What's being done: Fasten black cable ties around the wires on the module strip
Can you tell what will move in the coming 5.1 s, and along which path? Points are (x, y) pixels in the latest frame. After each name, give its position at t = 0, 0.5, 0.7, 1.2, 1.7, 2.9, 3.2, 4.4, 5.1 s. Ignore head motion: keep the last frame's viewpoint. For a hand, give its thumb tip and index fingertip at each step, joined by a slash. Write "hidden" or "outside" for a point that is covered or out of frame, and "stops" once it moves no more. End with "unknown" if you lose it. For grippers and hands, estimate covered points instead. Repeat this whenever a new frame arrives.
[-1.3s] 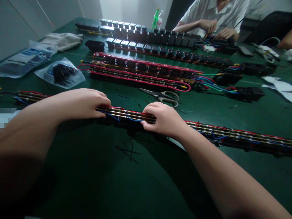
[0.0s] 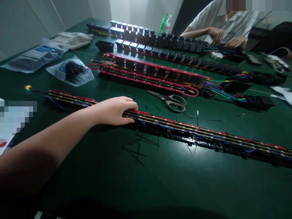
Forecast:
black cable tie: hidden hidden hidden (138, 141) (149, 106) (153, 108) (151, 110) (150, 116) (148, 114)
left hand: (133, 119)/(134, 114) (133, 119)/(133, 114) (133, 120)/(133, 114) (132, 119)/(133, 114) (132, 120)/(134, 114) (143, 115)/(145, 116) (144, 115)/(147, 115) (145, 111)/(146, 113) (145, 110)/(148, 108)

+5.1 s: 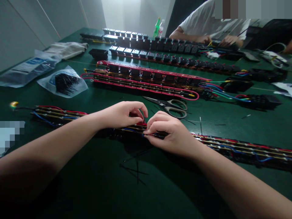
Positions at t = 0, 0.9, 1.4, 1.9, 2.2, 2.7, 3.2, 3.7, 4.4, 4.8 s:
left hand: (142, 121)/(145, 118) (143, 123)/(143, 124) (141, 123)/(143, 124) (141, 123)/(143, 124) (142, 123)/(143, 124) (138, 120)/(145, 124) (139, 121)/(144, 124) (142, 123)/(146, 124) (143, 122)/(145, 121) (143, 120)/(144, 121)
right hand: (146, 134)/(147, 139) (147, 125)/(147, 126) (146, 124)/(145, 126) (146, 125)/(145, 126) (147, 124)/(146, 125) (152, 124)/(149, 126) (151, 123)/(146, 126) (149, 122)/(146, 124) (151, 122)/(149, 119) (152, 123)/(145, 123)

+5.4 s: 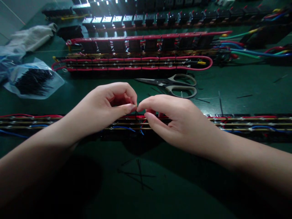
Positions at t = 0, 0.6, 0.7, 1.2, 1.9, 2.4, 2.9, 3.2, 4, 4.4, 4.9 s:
black cable tie: (136, 112) (137, 110) (137, 111) (140, 107) (136, 114) (139, 104) (139, 104) (139, 102) (140, 102) (139, 102) (140, 104)
black cable tie: hidden hidden hidden hidden hidden hidden hidden hidden (134, 163) (133, 162) (150, 107)
left hand: (137, 107)/(136, 108) (134, 102)/(134, 101) (134, 101)/(134, 101) (137, 112)/(140, 114) (136, 110)/(139, 112) (136, 112)/(137, 115) (134, 114)/(135, 116) (136, 113)/(135, 116) (138, 112)/(136, 114) stops
right hand: (149, 113)/(135, 111) (147, 115)/(139, 118) (148, 115)/(139, 118) (148, 115)/(142, 122) (145, 122)/(144, 125) (144, 122)/(141, 124) (142, 128)/(139, 124) (143, 127)/(139, 128) (135, 156)/(141, 159) (139, 156)/(133, 161) (144, 99)/(149, 102)

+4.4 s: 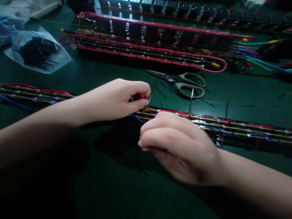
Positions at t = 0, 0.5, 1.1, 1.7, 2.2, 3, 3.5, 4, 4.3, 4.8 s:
black cable tie: (141, 146) (165, 97) (164, 96) (160, 101) (160, 102) (163, 100) (157, 106) (153, 108) (154, 106) (158, 105)
left hand: (148, 102)/(143, 105) (150, 103)/(146, 104) (148, 115)/(148, 115) (145, 114)/(145, 115) (146, 114)/(142, 116) (146, 115)/(144, 117) (144, 113)/(141, 115) (146, 115)/(143, 115) (144, 118)/(142, 118) (138, 118)/(144, 120)
right hand: (148, 141)/(140, 145) (161, 88)/(165, 92) (163, 89)/(166, 90) (156, 96)/(163, 97) (156, 103)/(163, 94) (168, 86)/(180, 84) (156, 101)/(165, 97) (155, 105)/(158, 105) (156, 104)/(159, 102) (158, 100)/(161, 99)

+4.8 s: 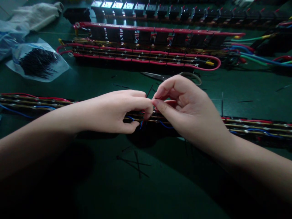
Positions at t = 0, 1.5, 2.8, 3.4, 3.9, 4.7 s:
black cable tie: (153, 106) (150, 110) (148, 115) (147, 114) (148, 114) (149, 112)
left hand: (135, 120)/(141, 122) (136, 122)/(138, 128) (142, 118)/(139, 121) (142, 115)/(138, 119) (143, 114)/(135, 119) (144, 113)/(138, 117)
right hand: (153, 101)/(155, 100) (152, 105)/(151, 106) (150, 114)/(149, 112) (151, 114)/(147, 113) (153, 114)/(148, 113) (154, 112)/(149, 112)

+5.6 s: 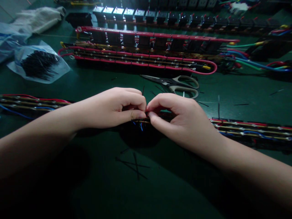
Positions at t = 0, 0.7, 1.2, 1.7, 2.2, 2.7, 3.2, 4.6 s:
black cable tie: (146, 114) (147, 113) (148, 112) (149, 111) (149, 111) (148, 112) (144, 117) (141, 126)
left hand: (144, 113)/(137, 119) (142, 113)/(142, 115) (141, 114)/(142, 117) (141, 115)/(142, 118) (141, 118)/(140, 120) (137, 120)/(137, 123) (137, 118)/(136, 122) (136, 140)/(140, 136)
right hand: (152, 113)/(147, 116) (152, 114)/(150, 119) (154, 113)/(151, 118) (156, 112)/(152, 116) (157, 111)/(153, 117) (157, 112)/(154, 117) (152, 112)/(147, 114) (143, 124)/(138, 123)

